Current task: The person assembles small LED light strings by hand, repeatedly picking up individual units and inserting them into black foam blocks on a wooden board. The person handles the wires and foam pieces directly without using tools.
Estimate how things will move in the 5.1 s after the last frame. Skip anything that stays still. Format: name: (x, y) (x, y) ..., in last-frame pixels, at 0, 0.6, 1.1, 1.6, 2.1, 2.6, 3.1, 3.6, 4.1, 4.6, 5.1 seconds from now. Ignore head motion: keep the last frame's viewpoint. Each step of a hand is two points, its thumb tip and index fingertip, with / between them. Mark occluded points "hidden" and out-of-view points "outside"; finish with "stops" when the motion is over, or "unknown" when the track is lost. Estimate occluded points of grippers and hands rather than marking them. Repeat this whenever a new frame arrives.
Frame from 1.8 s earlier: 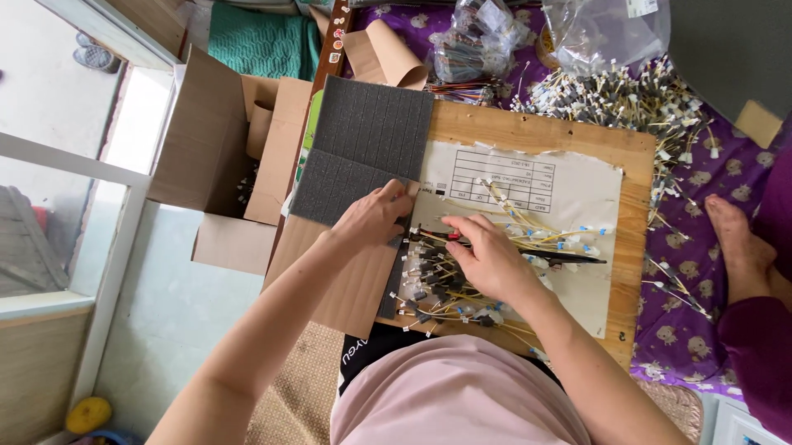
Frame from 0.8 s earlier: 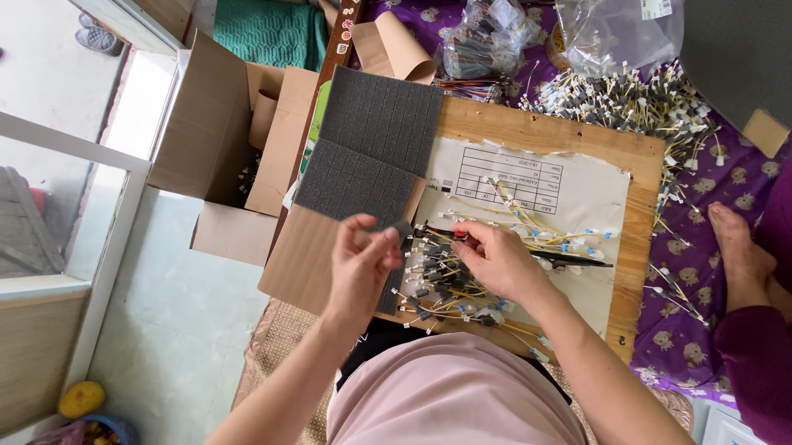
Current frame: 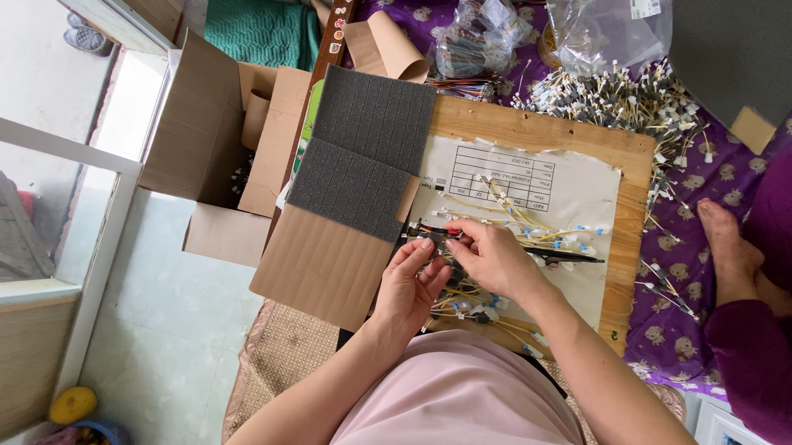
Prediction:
bunch of yellow wires with white connectors: (506, 205) (506, 205) (506, 205) (506, 205) (506, 205) (510, 209) (518, 175) (489, 187) (497, 214) (518, 225) (494, 231)
single wire with white connectors: (443, 251) (459, 234) (472, 248) (485, 251) (467, 274) hidden hidden hidden hidden hidden hidden
small dark foam strip: (437, 245) (442, 235) (457, 250) (466, 246) (464, 268) hidden hidden hidden hidden hidden hidden
left hand: (427, 244)/(426, 245) (414, 232)/(454, 255) (459, 262)/(449, 239) (457, 253)/(450, 203) (457, 284)/(457, 263) (435, 277)/(438, 259) (406, 247)/(411, 241) (451, 161)/(462, 147) (477, 185)/(472, 200) (399, 240)/(407, 215) (397, 268)/(372, 253)
right hand: (452, 245)/(443, 231) (453, 232)/(454, 234) (472, 252)/(470, 255) (477, 255)/(480, 262) (461, 281)/(463, 296) (494, 225)/(513, 209) (518, 185)/(511, 178) (484, 199)/(474, 196) (494, 167)/(455, 173) (491, 210)/(478, 213) (473, 220)/(463, 221)

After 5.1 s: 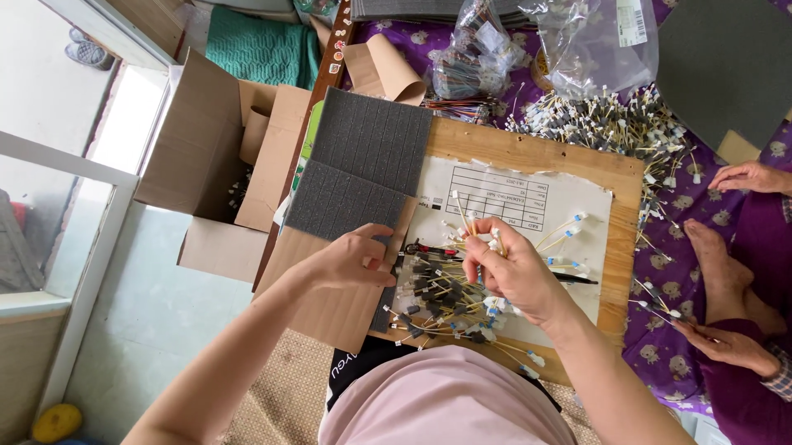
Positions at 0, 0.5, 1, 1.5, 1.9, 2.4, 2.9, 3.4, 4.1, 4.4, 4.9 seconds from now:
bunch of yellow wires with white connectors: (488, 250) (437, 236) (434, 229) (463, 241) (467, 241) (469, 244) (485, 245) (495, 259) (495, 274) (494, 276) (555, 243)
small dark foam strip: hidden (400, 183) (386, 191) (406, 243) (433, 257) (436, 260) (439, 237) (445, 258) (453, 282) (453, 281) hidden
left hand: (392, 285)/(367, 269) (414, 243)/(396, 196) (403, 235)/(379, 204) (399, 253)/(390, 244) (428, 262)/(423, 262) (434, 250)/(427, 257) (399, 228)/(441, 244) (435, 257)/(442, 245) (456, 294)/(459, 247) (459, 289)/(467, 259) (429, 276)/(423, 268)
right hand: (468, 239)/(458, 239) (419, 240)/(433, 248) (431, 235)/(427, 235) (444, 253)/(447, 248) (445, 252)/(447, 246) (442, 257)/(447, 246) (455, 261)/(459, 255) (459, 273)/(463, 272) (463, 278)/(472, 286) (463, 279)/(471, 288) (563, 206)/(545, 194)

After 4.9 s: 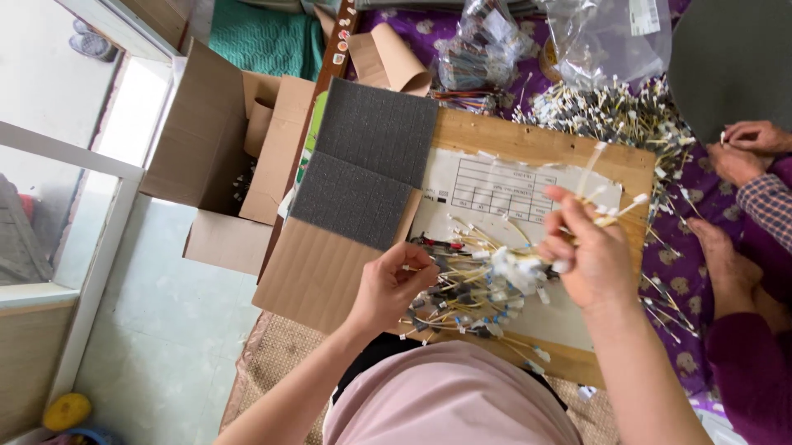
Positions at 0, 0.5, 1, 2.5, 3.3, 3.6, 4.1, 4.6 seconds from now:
bunch of yellow wires with white connectors: (563, 240) (478, 241) (453, 254) (478, 239) (490, 258) (483, 261) (495, 275) (475, 243)
small dark foam strip: hidden hidden (393, 201) (435, 241) (439, 252) (439, 253) hidden hidden
left hand: (434, 272)/(428, 263) (396, 215)/(411, 189) (396, 214)/(386, 198) (416, 235)/(451, 253) (446, 265)/(437, 226) (417, 242)/(430, 217) (440, 277)/(435, 257) (388, 209)/(394, 201)
right hand: (572, 202)/(554, 189) (459, 246)/(446, 245) (440, 249)/(433, 243) (449, 242)/(448, 249) (456, 260)/(453, 261) (456, 267)/(454, 272) (472, 239)/(455, 238) (467, 253)/(453, 229)

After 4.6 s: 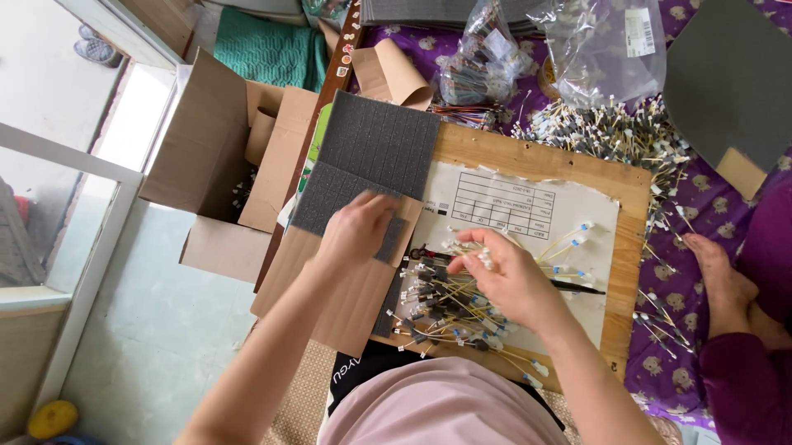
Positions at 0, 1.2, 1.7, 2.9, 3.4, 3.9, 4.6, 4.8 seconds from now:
bunch of yellow wires with white connectors: (478, 253) (465, 255) (470, 254) (491, 272) (495, 272) (499, 272) (469, 264) (472, 250)
small dark foam strip: hidden (432, 259) (443, 258) (444, 273) (449, 279) hidden hidden hidden
left hand: (390, 218)/(397, 210) (432, 268)/(426, 274) (440, 248)/(440, 264) (450, 292)/(444, 234) (454, 290)/(457, 264) (451, 285)/(453, 270) (460, 261)/(452, 242) (435, 247)/(421, 218)
right hand: (470, 263)/(456, 239) (449, 261)/(444, 253) (454, 256)/(449, 252) (458, 277)/(462, 280) (460, 263)/(463, 287) (463, 266)/(452, 283) (455, 284)/(455, 296) (456, 258)/(452, 259)

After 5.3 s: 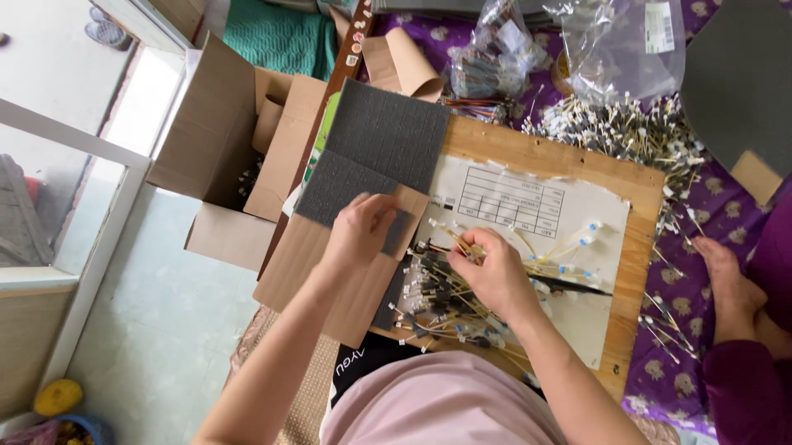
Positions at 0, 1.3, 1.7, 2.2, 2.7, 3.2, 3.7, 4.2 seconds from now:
bunch of yellow wires with white connectors: (470, 248) (470, 250) (472, 252) (471, 249) (476, 250) (491, 245) (489, 253) (488, 256)
small dark foam strip: hidden (377, 192) (413, 256) (443, 260) (448, 261) (459, 240) (454, 259) (452, 265)
left hand: (393, 215)/(397, 204) (389, 203)/(380, 180) (402, 260)/(396, 242) (436, 264)/(433, 265) (442, 252)/(431, 259) (419, 231)/(459, 242) (460, 270)/(449, 242) (444, 277)/(449, 227)
right hand: (447, 254)/(455, 253) (454, 261)/(464, 255) (454, 262)/(462, 255) (454, 260)/(462, 253) (458, 254)/(463, 251) (470, 258)/(472, 254) (468, 264)/(467, 262) (467, 275)/(464, 272)

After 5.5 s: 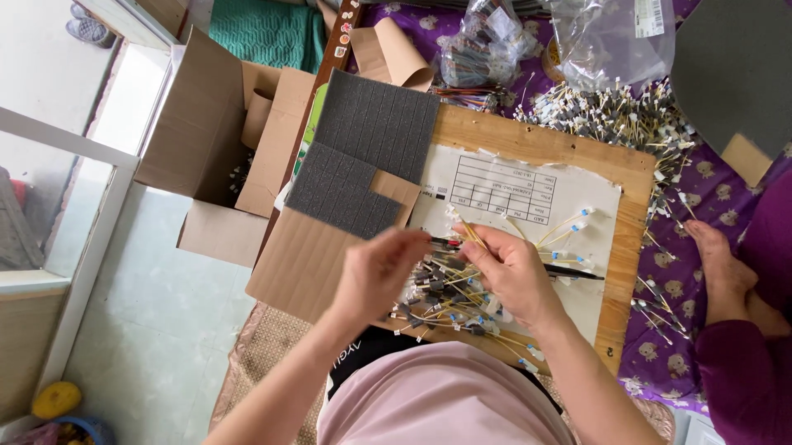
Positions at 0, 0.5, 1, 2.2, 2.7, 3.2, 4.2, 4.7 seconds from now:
bunch of yellow wires with white connectors: (476, 241) (467, 246) (461, 239) (468, 243) (467, 243) (468, 243) (485, 246) (492, 259)
small dark foam strip: hidden hidden hidden (377, 181) (433, 253) (442, 254) (449, 259) (451, 245)
left hand: (421, 248)/(431, 236) (429, 232)/(424, 219) (417, 226)/(407, 211) (380, 193)/(366, 190) (426, 259)/(422, 261) (433, 248)/(425, 256) (442, 250)/(444, 248) (422, 224)/(438, 224)
right hand: (465, 243)/(453, 238) (443, 258)/(449, 250) (437, 247)/(435, 240) (450, 255)/(448, 244) (448, 255)/(446, 240) (448, 255)/(448, 241) (459, 256)/(461, 255) (467, 264)/(464, 263)

